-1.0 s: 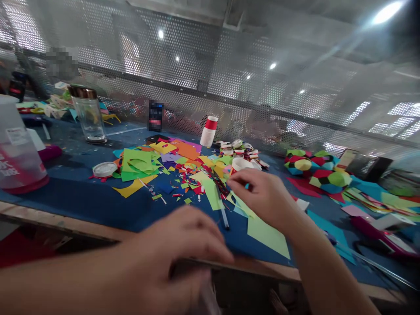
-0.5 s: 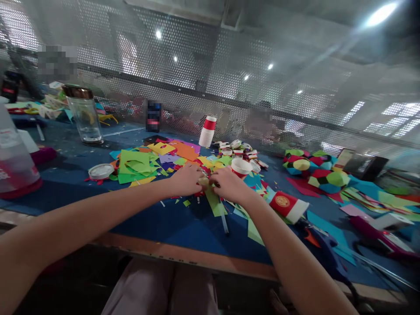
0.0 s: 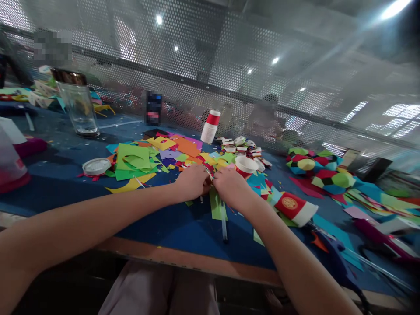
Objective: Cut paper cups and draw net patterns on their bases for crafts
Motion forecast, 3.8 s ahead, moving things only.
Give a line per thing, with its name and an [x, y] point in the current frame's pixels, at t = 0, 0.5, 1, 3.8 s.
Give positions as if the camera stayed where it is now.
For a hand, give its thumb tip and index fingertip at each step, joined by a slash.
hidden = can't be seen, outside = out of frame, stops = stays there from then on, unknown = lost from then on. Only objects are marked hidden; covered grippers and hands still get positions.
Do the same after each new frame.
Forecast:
clear pen with black cap: [224, 224] [224, 224] [212, 217] [211, 216]
right hand: [211, 191]/[210, 182] [213, 182]/[213, 176] [216, 187]/[219, 188] [235, 165]/[236, 157]

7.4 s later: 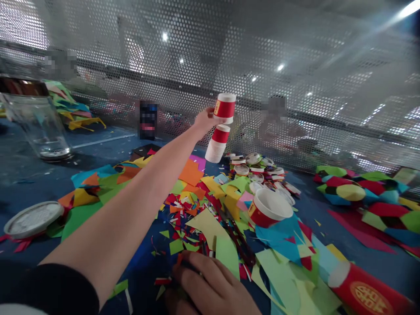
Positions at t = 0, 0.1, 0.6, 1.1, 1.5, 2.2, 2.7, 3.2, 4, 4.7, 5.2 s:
red and white paper cup: [224, 108] [224, 106] [206, 118] [146, 216] [125, 259] [140, 242] [146, 247] [146, 250] [147, 251] [147, 253] [151, 259]
small metal snips: [241, 247] [241, 247] [241, 247] [231, 232] [221, 223] [191, 257] [184, 267] [184, 272] [182, 273] [184, 276] [195, 265]
left hand: [221, 112]/[218, 110] [220, 111]/[217, 109] [206, 136]/[200, 119] [170, 238]/[176, 189] [151, 264]/[171, 193] [168, 249]/[163, 196] [167, 268]/[164, 194] [163, 272]/[167, 195] [164, 269]/[168, 200] [165, 268]/[167, 203] [168, 264]/[168, 203]
right hand: [173, 287]/[171, 290] [174, 293]/[172, 296] [186, 301]/[185, 291] [231, 230]/[245, 240] [225, 227]/[232, 227] [200, 253]/[208, 267] [194, 262]/[206, 284] [193, 263]/[208, 287] [193, 262]/[213, 296] [192, 262]/[216, 297] [197, 253]/[214, 279]

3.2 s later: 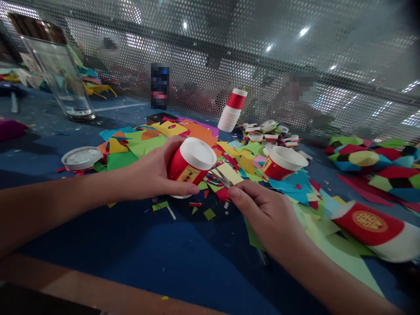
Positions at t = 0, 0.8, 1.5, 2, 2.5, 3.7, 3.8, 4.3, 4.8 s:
small metal snips: [224, 180] [222, 182] [225, 182] [233, 178] [232, 179] [239, 178] [240, 179] [240, 178] [247, 187]
left hand: [200, 191]/[192, 145] [199, 192]/[193, 149] [199, 192]/[193, 152] [203, 186]/[194, 151] [203, 186]/[188, 149] [202, 183]/[190, 147] [201, 183]/[190, 147] [200, 178]/[193, 144] [196, 179]/[200, 151]
right hand: [226, 184]/[234, 208] [224, 186]/[239, 212] [224, 185]/[242, 212] [227, 182]/[239, 204] [226, 182]/[233, 205] [226, 179]/[232, 200] [226, 178]/[232, 198] [226, 179]/[229, 194] [225, 184]/[236, 203]

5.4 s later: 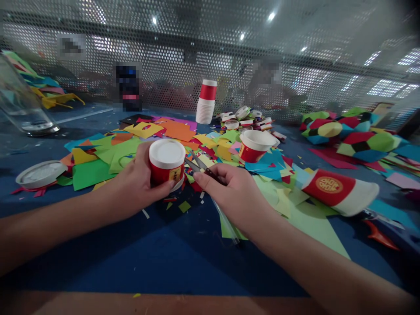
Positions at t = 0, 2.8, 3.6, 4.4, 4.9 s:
red and white paper cup: [167, 164] [165, 168] [173, 163] [167, 169] [169, 173]
small metal snips: [200, 167] [193, 163] [198, 194] [183, 195] [182, 201]
left hand: [171, 174]/[161, 142] [175, 184]/[158, 145] [161, 194]/[155, 110] [161, 189]/[165, 138] [163, 194]/[166, 144]
right hand: [193, 173]/[206, 188] [197, 171]/[206, 181] [195, 199]/[195, 202] [171, 188]/[209, 220] [174, 190]/[205, 220]

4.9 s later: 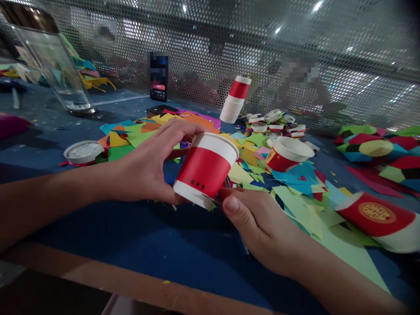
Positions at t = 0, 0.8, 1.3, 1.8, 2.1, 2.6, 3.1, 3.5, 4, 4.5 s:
red and white paper cup: [205, 171] [205, 171] [206, 172] [205, 176] [205, 175] [203, 177] [202, 178] [199, 179] [199, 180] [202, 175]
small metal snips: [219, 202] [219, 200] hidden hidden hidden hidden hidden hidden hidden [215, 210]
left hand: [196, 191]/[205, 140] [194, 197]/[207, 139] [196, 201]/[212, 142] [193, 196]/[212, 145] [191, 196]/[210, 143] [194, 201]/[217, 149] [193, 198]/[215, 147] [196, 197]/[223, 154] [199, 196]/[219, 157] [193, 207]/[213, 131]
right hand: [219, 192]/[238, 225] [213, 192]/[241, 229] [211, 195]/[242, 232] [203, 197]/[235, 234] [201, 194]/[233, 232] [196, 197]/[232, 236] [190, 200]/[234, 233] [192, 201]/[230, 236] [191, 198]/[228, 231] [207, 200]/[243, 239]

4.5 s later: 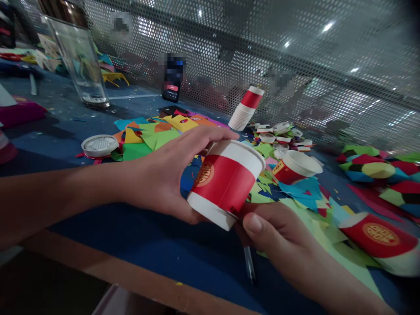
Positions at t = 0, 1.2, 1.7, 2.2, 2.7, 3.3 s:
red and white paper cup: [225, 183] [220, 184] [218, 185] [215, 190] [217, 195] [216, 197]
small metal snips: [236, 218] [231, 214] [227, 215] [224, 220] hidden hidden
left hand: [211, 212]/[240, 142] [208, 208]/[247, 154] [203, 215]/[247, 156] [199, 216]/[245, 164] [199, 221]/[245, 167] [202, 222]/[242, 171]
right hand: [237, 209]/[259, 249] [224, 216]/[250, 251] [215, 214]/[246, 252] [213, 213]/[251, 259] [206, 213]/[236, 258] [202, 211]/[231, 255]

